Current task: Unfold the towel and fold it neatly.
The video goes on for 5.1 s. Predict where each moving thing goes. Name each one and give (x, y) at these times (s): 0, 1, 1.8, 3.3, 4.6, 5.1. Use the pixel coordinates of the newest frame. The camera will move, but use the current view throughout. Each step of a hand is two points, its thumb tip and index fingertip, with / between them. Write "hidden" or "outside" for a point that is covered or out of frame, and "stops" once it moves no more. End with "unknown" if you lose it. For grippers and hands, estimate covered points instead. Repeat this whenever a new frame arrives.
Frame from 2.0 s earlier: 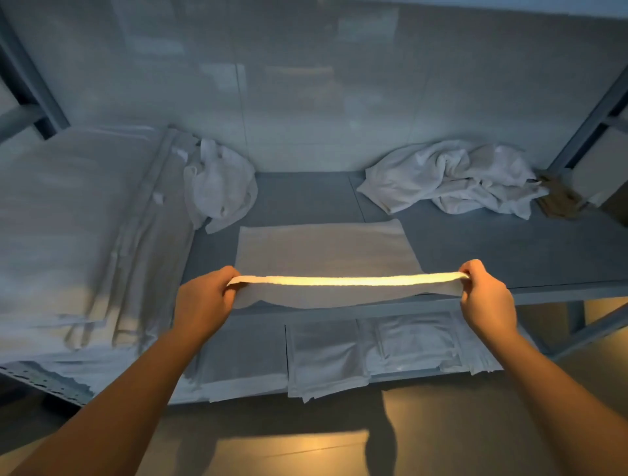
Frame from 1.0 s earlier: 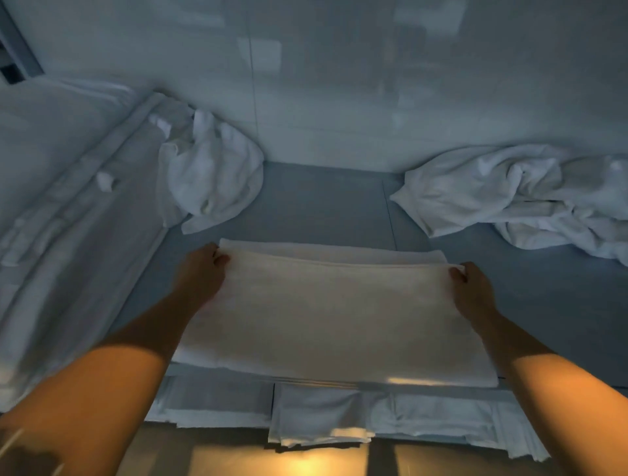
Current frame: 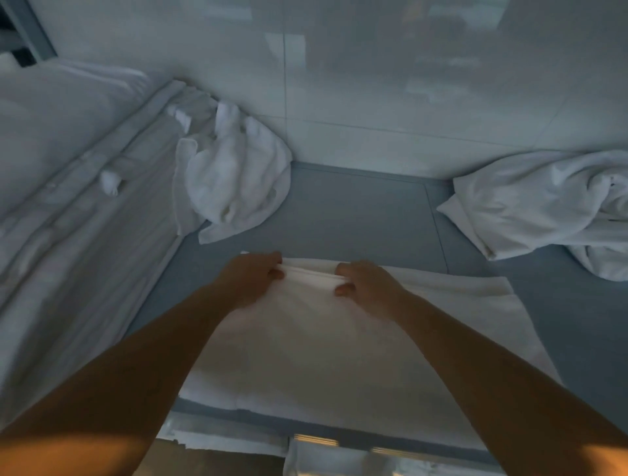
large white towel: (353, 348) (375, 344) (395, 348) (365, 371) outside (388, 374)
left hand: (281, 266)/(275, 263) (380, 275)/(369, 266) (421, 276)/(410, 266) (311, 293)/(310, 273) (331, 472)/(302, 325) (317, 273)/(280, 270)
right hand: (334, 284)/(337, 273) (423, 299)/(440, 294) (482, 290)/(490, 286) (464, 325)/(459, 307) outside (512, 310)/(529, 307)

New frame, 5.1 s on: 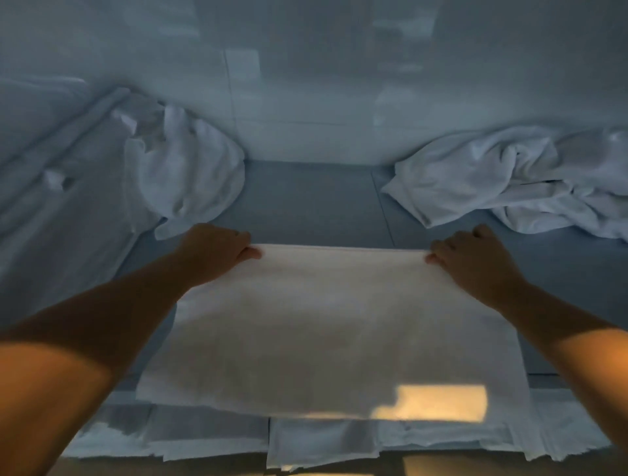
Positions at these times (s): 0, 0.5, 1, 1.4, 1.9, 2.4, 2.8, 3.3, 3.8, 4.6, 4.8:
large white towel: (339, 329) (330, 321) (331, 318) (336, 315) (333, 291) (334, 292) (330, 292) (343, 312) (317, 321) (322, 300) (325, 298)
left hand: (265, 245)/(232, 249) (312, 259)/(311, 259) (288, 277)/(274, 250) (312, 297)/(304, 267) (317, 285)/(310, 257) (251, 302)/(227, 274) (322, 311)/(301, 281) (321, 322)/(316, 282) (296, 258)/(281, 227) (297, 250)/(278, 222) (301, 249)/(280, 222)
right hand: (440, 260)/(451, 254) (357, 267)/(349, 253) (379, 277)/(384, 253) (356, 298)/(354, 269) (325, 281)/(325, 256) (388, 297)/(401, 273) (375, 315)/(388, 286) (354, 284)/(347, 255) (325, 273)/(331, 248) (337, 229)/(336, 212) (343, 231)/(345, 210)

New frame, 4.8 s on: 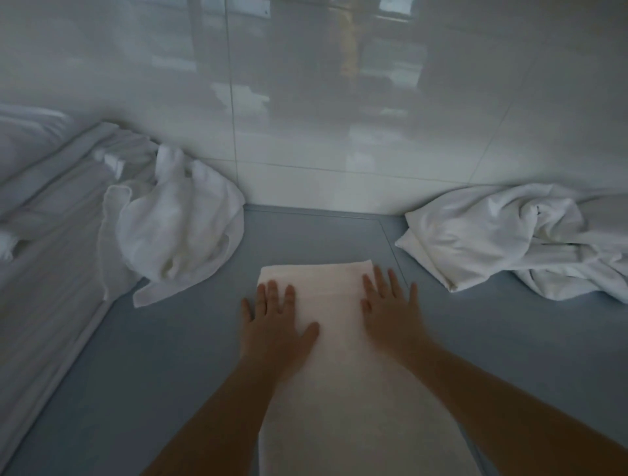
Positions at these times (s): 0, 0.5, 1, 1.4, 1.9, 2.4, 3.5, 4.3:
large white towel: (343, 383) (344, 400) (362, 388) (346, 363) (352, 348) (361, 341) (370, 347) (433, 465)
left hand: (315, 320)/(288, 282) (312, 314)/(305, 291) (331, 326)/(312, 291) (328, 309)/(318, 280) (328, 364)/(313, 327) (325, 355)/(319, 321) outside/(353, 401) outside
right hand: (363, 297)/(363, 271) (329, 318)/(329, 291) (383, 311)/(386, 284) (342, 341)/(342, 311) (380, 335)/(378, 307) (348, 391)/(345, 354) (393, 447)/(392, 392) outside

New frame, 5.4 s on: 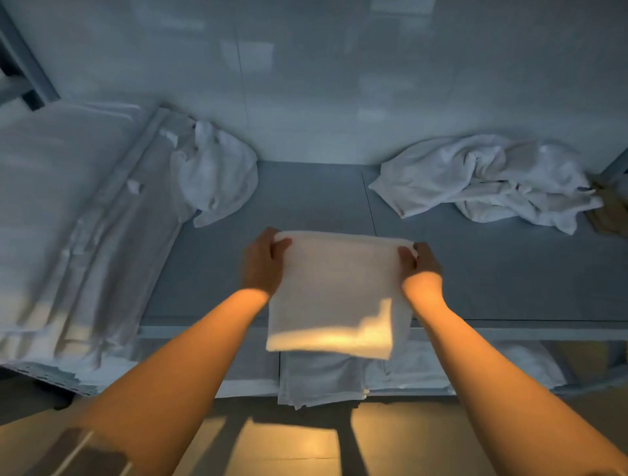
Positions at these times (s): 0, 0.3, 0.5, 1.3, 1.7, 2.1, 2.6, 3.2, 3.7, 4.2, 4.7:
large white towel: (339, 292) (334, 298) (335, 300) (334, 291) (326, 279) (325, 264) (326, 258) (330, 260) (412, 270) (528, 271) (548, 269)
left hand: (284, 238)/(280, 245) (287, 261)/(286, 260) (289, 257)/(287, 254) (320, 265)/(322, 255) (321, 258)/(312, 239) (305, 242)/(306, 227) (318, 271)/(317, 251) (319, 274)/(309, 250) (399, 282)/(387, 256) (512, 284)/(491, 259) (512, 246)/(499, 232)
right hand: (403, 246)/(404, 251) (382, 269)/(388, 265) (379, 266)/(382, 266) (347, 264)/(349, 247) (327, 255)/(326, 235) (349, 240)/(354, 225) (321, 266)/(322, 247) (341, 269)/(350, 248) (419, 278)/(428, 257) (532, 280)/(536, 260) (525, 251)/(516, 237)

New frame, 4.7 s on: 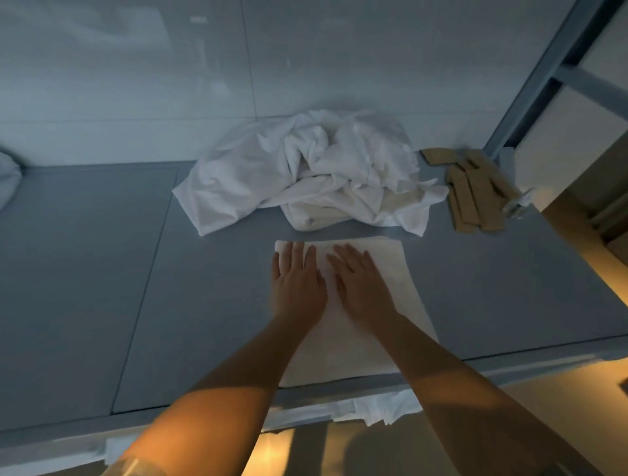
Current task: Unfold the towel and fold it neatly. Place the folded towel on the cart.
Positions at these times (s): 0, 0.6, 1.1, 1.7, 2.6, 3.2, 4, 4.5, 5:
left hand: (317, 270)/(309, 248) (304, 259)/(293, 247) (309, 259)/(295, 241) (337, 380)/(312, 322) (290, 372)/(277, 321) (133, 396)/(103, 360) outside outside outside
right hand: (337, 274)/(331, 254) (369, 250)/(376, 245) (375, 254)/(381, 237) (344, 379)/(341, 320) (405, 367)/(404, 324) (205, 365)/(203, 326) outside outside outside

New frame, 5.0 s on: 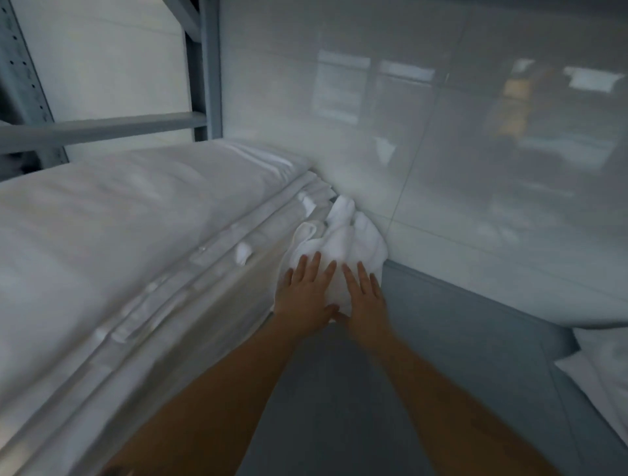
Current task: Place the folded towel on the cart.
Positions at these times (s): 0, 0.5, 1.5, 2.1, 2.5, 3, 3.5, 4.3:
small white towel: (339, 250) (336, 271) outside outside outside outside outside outside
left hand: (338, 302)/(331, 257) (330, 322)/(327, 298) outside outside outside unknown
right hand: (328, 308)/(346, 264) (335, 327)/(340, 301) outside outside outside unknown

